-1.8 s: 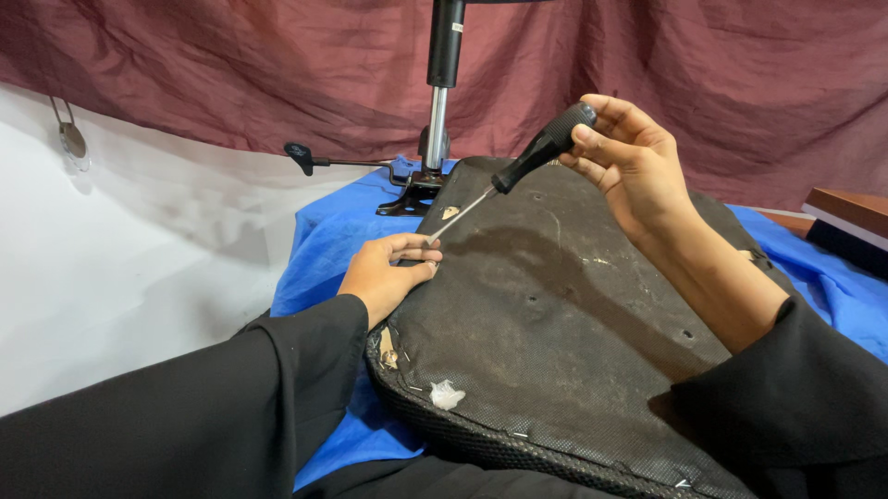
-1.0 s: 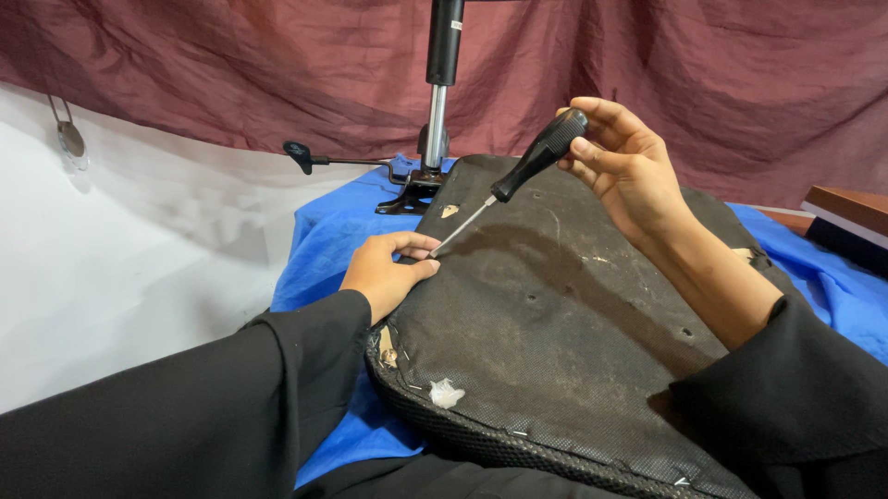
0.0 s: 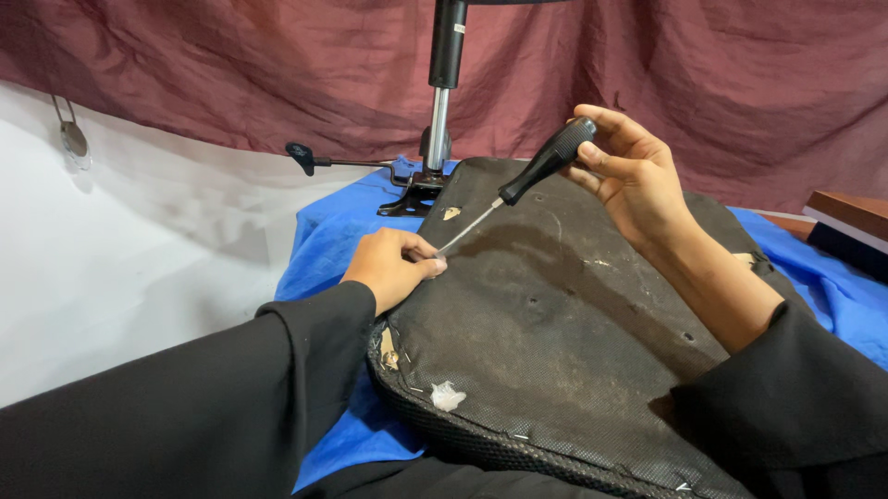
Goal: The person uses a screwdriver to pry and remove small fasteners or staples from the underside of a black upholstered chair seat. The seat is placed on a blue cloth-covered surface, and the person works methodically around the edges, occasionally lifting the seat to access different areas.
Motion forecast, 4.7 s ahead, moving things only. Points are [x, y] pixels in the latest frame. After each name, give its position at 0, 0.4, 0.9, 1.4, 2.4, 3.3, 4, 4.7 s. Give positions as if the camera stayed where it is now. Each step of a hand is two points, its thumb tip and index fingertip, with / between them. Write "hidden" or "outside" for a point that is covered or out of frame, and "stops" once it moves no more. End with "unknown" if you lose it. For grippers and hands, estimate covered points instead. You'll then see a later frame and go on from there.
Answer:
black-handled flathead screwdriver: [518, 186] [521, 188] [519, 191] [522, 194] [524, 176] [475, 163] [470, 161] [464, 156]
left hand: [442, 267]/[437, 260] [439, 270]/[440, 256] [442, 267]/[444, 254] [446, 266]/[436, 262] [443, 270]/[425, 247] stops
right hand: [585, 147]/[578, 112] [588, 143]/[581, 113] [580, 142]/[578, 122] [582, 141]/[580, 122] [591, 129]/[589, 105] [518, 92]/[522, 62] [511, 90]/[506, 56] [501, 89]/[496, 50]

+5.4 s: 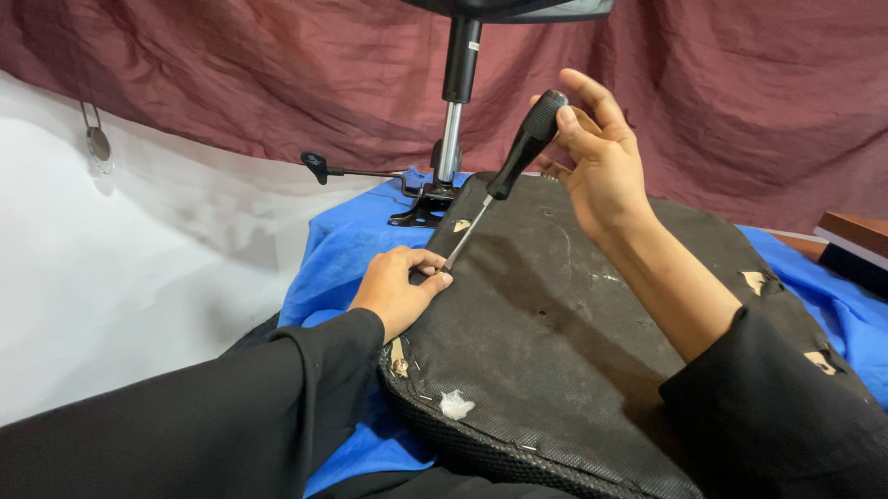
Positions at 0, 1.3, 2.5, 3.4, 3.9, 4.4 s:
black-handled flathead screwdriver: [504, 180] [509, 183] [539, 182] [551, 239] stops
right hand: [565, 111]/[561, 83] [572, 118]/[569, 88] [612, 160]/[605, 147] [603, 187]/[595, 192] stops

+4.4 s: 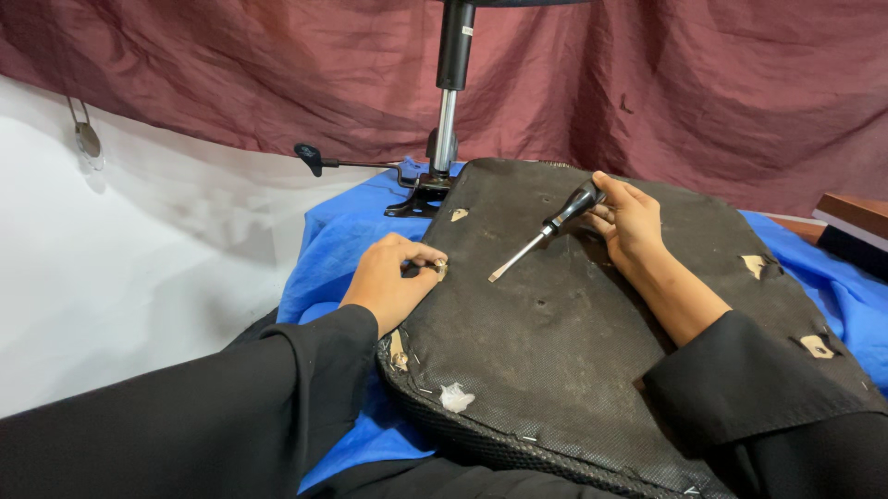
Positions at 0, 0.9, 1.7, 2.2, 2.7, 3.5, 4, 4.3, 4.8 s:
left hand: [440, 273]/[441, 261] [452, 268]/[451, 261] [450, 271]/[446, 248] [453, 265]/[422, 265] [440, 235]/[441, 246] [448, 263]/[469, 257] [452, 254]/[460, 256] [453, 260]/[462, 262] [452, 267]/[465, 268]

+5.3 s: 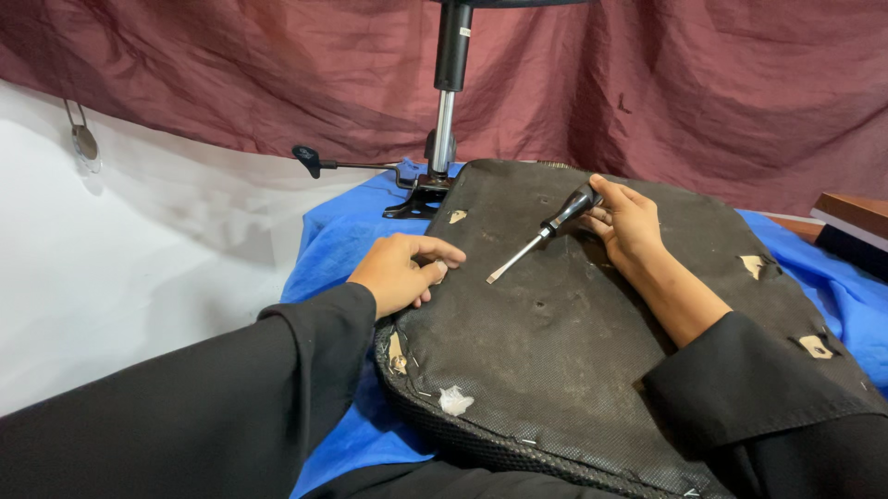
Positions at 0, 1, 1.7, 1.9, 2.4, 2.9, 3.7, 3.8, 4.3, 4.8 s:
black-handled flathead screwdriver: [547, 231] [548, 232] [612, 245] [616, 253] [633, 256] [645, 280] outside outside outside outside
left hand: [445, 270]/[459, 259] [458, 279]/[457, 274] [474, 225]/[475, 228] [533, 263]/[534, 246] [585, 257]/[582, 248] [587, 258]/[579, 231] [618, 285]/[588, 254] stops
right hand: [599, 178]/[589, 184] [599, 178]/[589, 185] [644, 183]/[625, 187] [606, 189]/[609, 198] [608, 199]/[595, 210] [596, 252]/[590, 246] [880, 195]/[868, 198] [884, 192]/[872, 196] outside outside

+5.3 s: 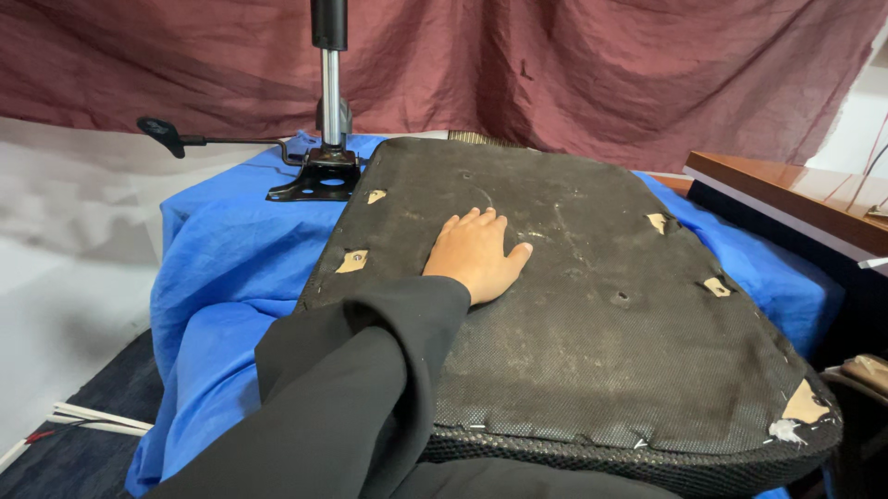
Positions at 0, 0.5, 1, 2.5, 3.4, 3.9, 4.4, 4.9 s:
black-handled flathead screwdriver: [875, 262] [703, 148] [459, 167] [328, 142] [294, 178] [327, 173] [323, 170] [308, 174]
left hand: [524, 249]/[497, 218] [441, 258]/[455, 227] [317, 304]/[323, 257] [328, 297]/[334, 308] [334, 273]/[340, 252] [354, 279]/[358, 285] [345, 296]/[339, 285] [333, 262]/[355, 253]
right hand: [766, 119]/[753, 128] [734, 101]/[712, 111] [473, 119]/[439, 123] [344, 107]/[298, 70] [311, 172]/[285, 155] [332, 169]/[314, 154] [329, 179]/[296, 156] [320, 168]/[291, 138]

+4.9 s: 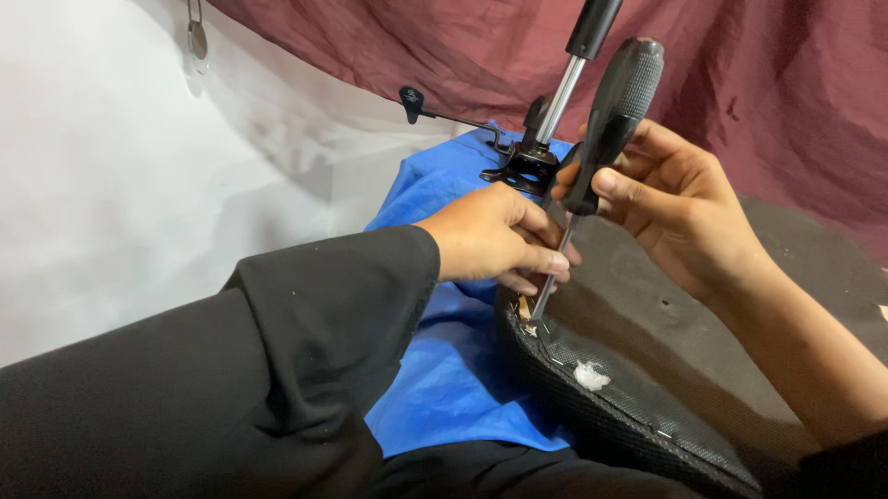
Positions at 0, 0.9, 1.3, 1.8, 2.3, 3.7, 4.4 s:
right hand: [607, 177]/[587, 144] [601, 179]/[604, 138] [584, 190]/[594, 160] [600, 197]/[599, 153] [596, 196]/[602, 157] [597, 186]/[604, 160] [601, 198]/[585, 167]

